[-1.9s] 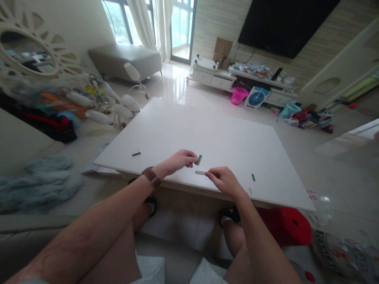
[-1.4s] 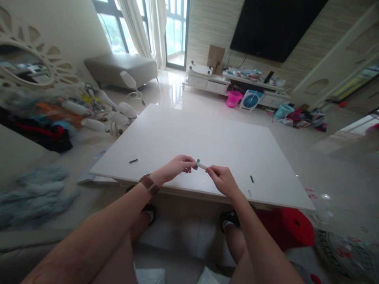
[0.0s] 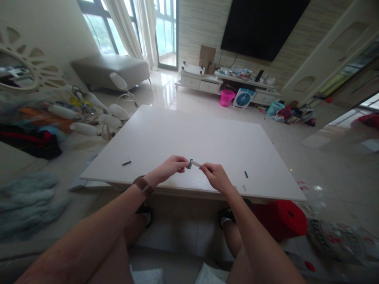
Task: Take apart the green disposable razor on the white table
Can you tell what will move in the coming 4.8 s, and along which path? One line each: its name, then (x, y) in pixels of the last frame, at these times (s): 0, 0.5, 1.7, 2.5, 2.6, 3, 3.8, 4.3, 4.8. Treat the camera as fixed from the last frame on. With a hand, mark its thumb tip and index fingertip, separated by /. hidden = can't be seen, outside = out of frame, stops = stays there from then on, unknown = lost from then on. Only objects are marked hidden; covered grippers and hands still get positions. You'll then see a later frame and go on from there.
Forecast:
cream toothbrush: (201, 166) (202, 182) (184, 195) (214, 180) (209, 186) (211, 180) (208, 192) (223, 184) (217, 181)
right hand: (200, 169)/(200, 176) (204, 185)/(201, 184) (188, 199)/(188, 200) (210, 179)/(214, 183) (206, 185)/(209, 190) (208, 182)/(210, 186) (208, 195)/(209, 198) (220, 182)/(221, 187) (216, 183)/(217, 188)

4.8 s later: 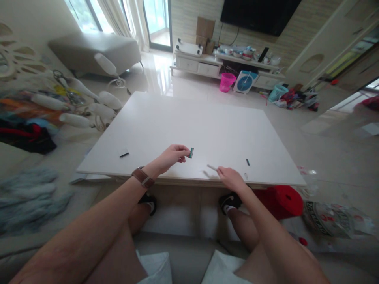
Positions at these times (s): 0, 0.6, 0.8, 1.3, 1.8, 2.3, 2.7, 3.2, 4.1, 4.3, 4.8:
green and black razor head: (191, 152) (192, 154) (192, 154) (193, 154) (193, 155) (194, 156) (194, 156) (194, 156) (194, 156) (194, 156) (202, 158)
cream toothbrush: (218, 170) (214, 175) (222, 177) (221, 174) (204, 197) (211, 192) (227, 173) (221, 169) (216, 179) (213, 179) (219, 173)
left hand: (192, 153)/(190, 156) (192, 154)/(190, 156) (193, 154)/(191, 157) (193, 154)/(191, 157) (194, 155)/(191, 157) (195, 156)/(192, 158) (195, 157)/(193, 159) (194, 157)/(192, 159) (195, 156)/(193, 159) (195, 156)/(193, 159) (201, 159)/(200, 161)
right hand: (217, 172)/(218, 177) (212, 177)/(213, 183) (221, 178)/(221, 182) (219, 175)/(220, 181) (198, 193)/(201, 195) (207, 189)/(209, 193) (224, 170)/(224, 174) (219, 170)/(219, 173) (210, 173)/(212, 174) (209, 177)/(211, 176) (214, 158)/(212, 163)

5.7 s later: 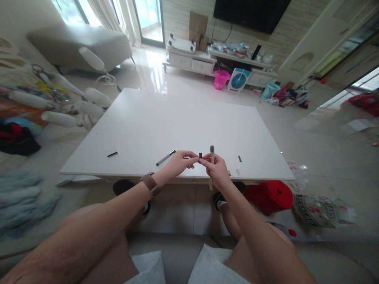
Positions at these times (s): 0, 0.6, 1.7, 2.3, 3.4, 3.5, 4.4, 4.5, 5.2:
green and black razor head: (200, 157) (196, 156) (195, 162) (193, 157) (192, 157) (194, 157) (195, 162) (195, 162) (192, 158)
cream toothbrush: (211, 166) (204, 158) (204, 161) (201, 163) (206, 160) (201, 163) (208, 158) (204, 161) (197, 167)
left hand: (200, 159)/(199, 162) (196, 156)/(197, 160) (194, 160)/(195, 165) (193, 157)/(194, 161) (192, 157)/(193, 161) (192, 157)/(193, 162) (194, 161)/(195, 166) (194, 161)/(195, 165) (191, 159)/(192, 163)
right hand: (199, 158)/(204, 159) (203, 157)/(200, 161) (202, 160)/(201, 166) (198, 162)/(198, 170) (202, 161)/(203, 168) (200, 162)/(202, 169) (205, 159)/(206, 166) (203, 160)/(205, 167) (195, 166)/(197, 173)

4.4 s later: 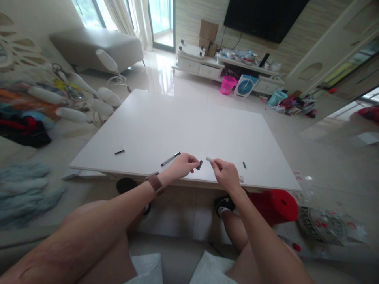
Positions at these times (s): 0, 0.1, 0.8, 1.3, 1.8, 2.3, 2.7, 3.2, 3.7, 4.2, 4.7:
cream toothbrush: (213, 163) (210, 165) (202, 170) (200, 175) (205, 165) stops
right hand: (210, 163)/(211, 170) (208, 164)/(210, 171) (200, 169)/(201, 177) (197, 175)/(202, 181) (205, 166)/(204, 171) (206, 165)/(207, 172) (206, 164)/(208, 172) (207, 164)/(207, 171) (206, 165)/(207, 172) (203, 166)/(204, 173) (204, 166)/(204, 172)

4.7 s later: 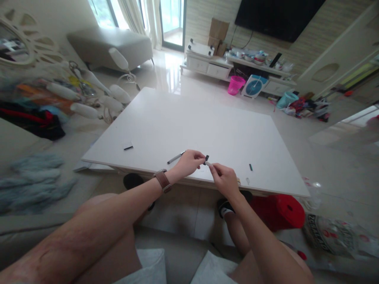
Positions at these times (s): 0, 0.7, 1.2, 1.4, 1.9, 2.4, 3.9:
cream toothbrush: (212, 166) (219, 162) (219, 162) (214, 165) (223, 162) (228, 159) (223, 162)
right hand: (211, 166)/(210, 172) (216, 162)/(215, 168) (217, 162)/(217, 168) (213, 164)/(215, 172) (221, 160)/(221, 167) (226, 157)/(222, 162) (220, 160)/(219, 166)

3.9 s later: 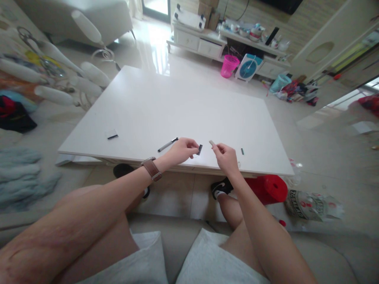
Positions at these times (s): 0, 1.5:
cream toothbrush: (216, 148) (202, 175)
right hand: (213, 145)/(212, 152) (190, 177)/(195, 178)

